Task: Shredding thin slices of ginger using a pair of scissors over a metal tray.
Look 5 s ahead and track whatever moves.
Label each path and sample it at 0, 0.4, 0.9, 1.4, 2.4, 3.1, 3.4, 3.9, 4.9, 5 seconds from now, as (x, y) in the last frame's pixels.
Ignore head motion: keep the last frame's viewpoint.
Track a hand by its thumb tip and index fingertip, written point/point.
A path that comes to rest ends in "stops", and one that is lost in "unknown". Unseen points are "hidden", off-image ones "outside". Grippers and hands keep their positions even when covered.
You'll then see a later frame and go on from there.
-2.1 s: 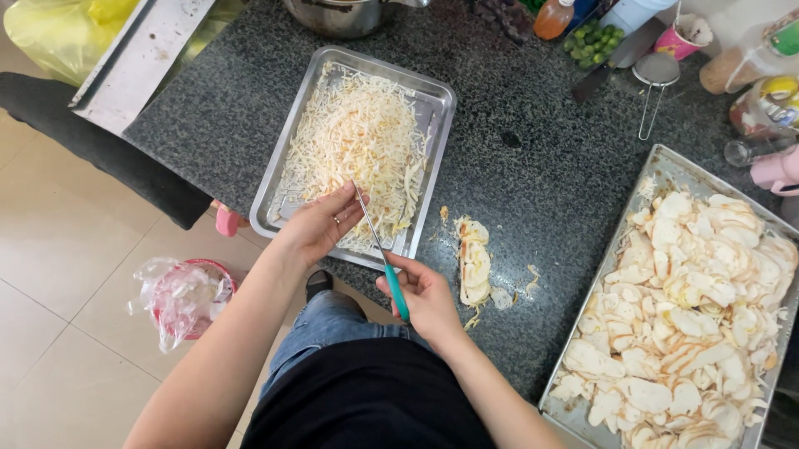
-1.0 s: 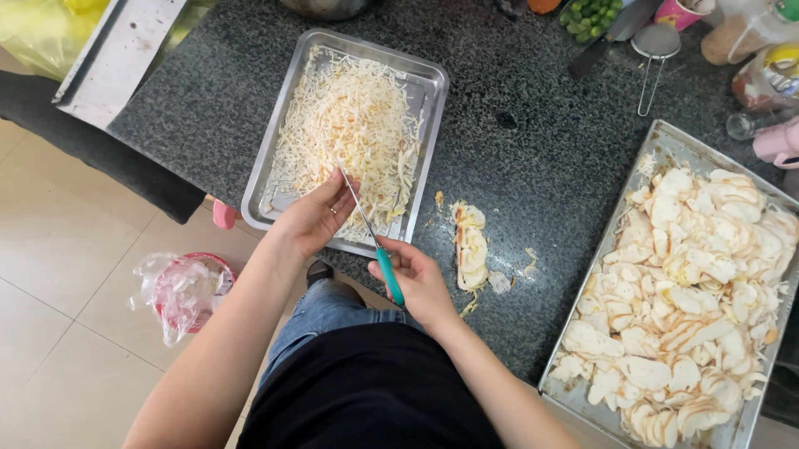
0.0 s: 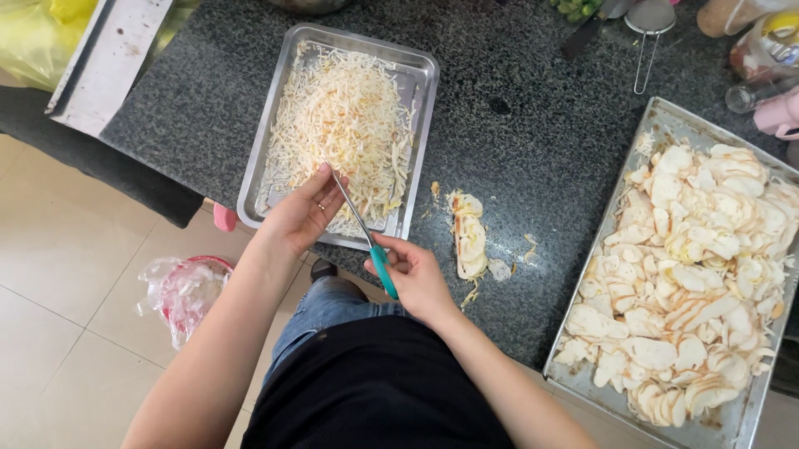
teal-handled scissors: (372, 242) (401, 227) (543, 250) (552, 274) (499, 258) (477, 266) (473, 263) (439, 235) (380, 231) (382, 231)
stack of yellowish ginger slices: (469, 227) (469, 227) (469, 227) (461, 238) (450, 195) (436, 197) (431, 196) (393, 172) (345, 179) (347, 179)
left hand: (322, 163)/(332, 171) (320, 174)/(307, 153) (444, 217)/(444, 205) (462, 258)/(440, 253) (448, 205)/(438, 190) (441, 202)/(425, 178) (431, 200)/(418, 180) (389, 170)/(384, 172) (351, 183)/(342, 174) (351, 183)/(342, 176)
right hand: (366, 266)/(374, 239) (393, 248)/(402, 231) (532, 258)/(532, 259) (543, 278)/(541, 284) (496, 271)/(494, 264) (476, 289)/(473, 270) (472, 282)/(470, 265) (435, 254)/(435, 239) (374, 254)/(382, 232) (376, 254)/(384, 232)

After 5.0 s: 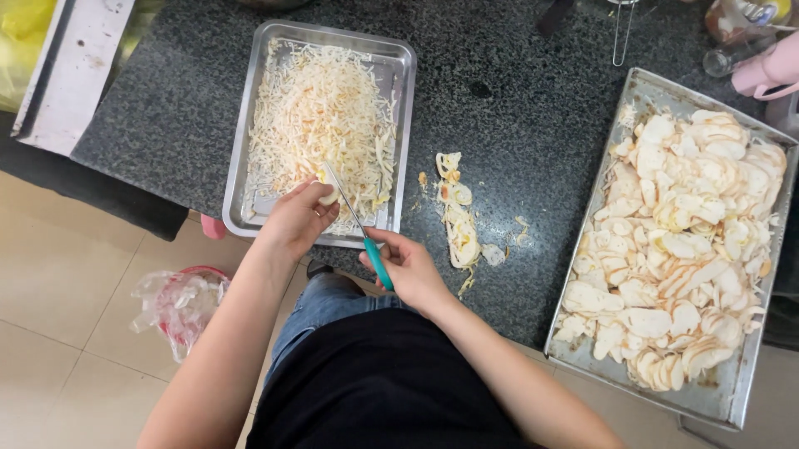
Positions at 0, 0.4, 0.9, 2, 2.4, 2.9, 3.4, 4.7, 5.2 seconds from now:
left hand: (329, 187)/(321, 179) (329, 188)/(323, 182) (336, 186)/(327, 177) (325, 183)/(321, 172) (326, 181)/(320, 167) (327, 180)/(314, 164) (326, 177)/(313, 168) (323, 179)/(311, 170) (320, 177)/(307, 172)

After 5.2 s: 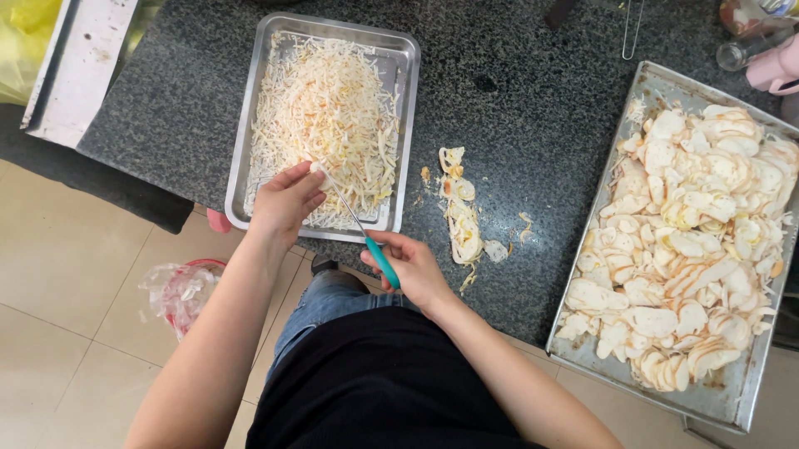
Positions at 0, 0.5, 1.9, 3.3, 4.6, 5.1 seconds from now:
teal-handled scissors: (366, 234) (368, 234) (363, 231) (361, 234) (388, 215) (472, 224)
left hand: (322, 173)/(310, 168) (322, 177)/(314, 168) (323, 174)/(315, 166) (321, 176)/(314, 169) (313, 174)/(307, 166) (406, 206)/(413, 197)
right hand: (363, 257)/(367, 237) (362, 257)/(369, 234) (359, 251)/(363, 234) (356, 258)/(365, 230) (376, 241)/(393, 217) (459, 239)/(464, 229)

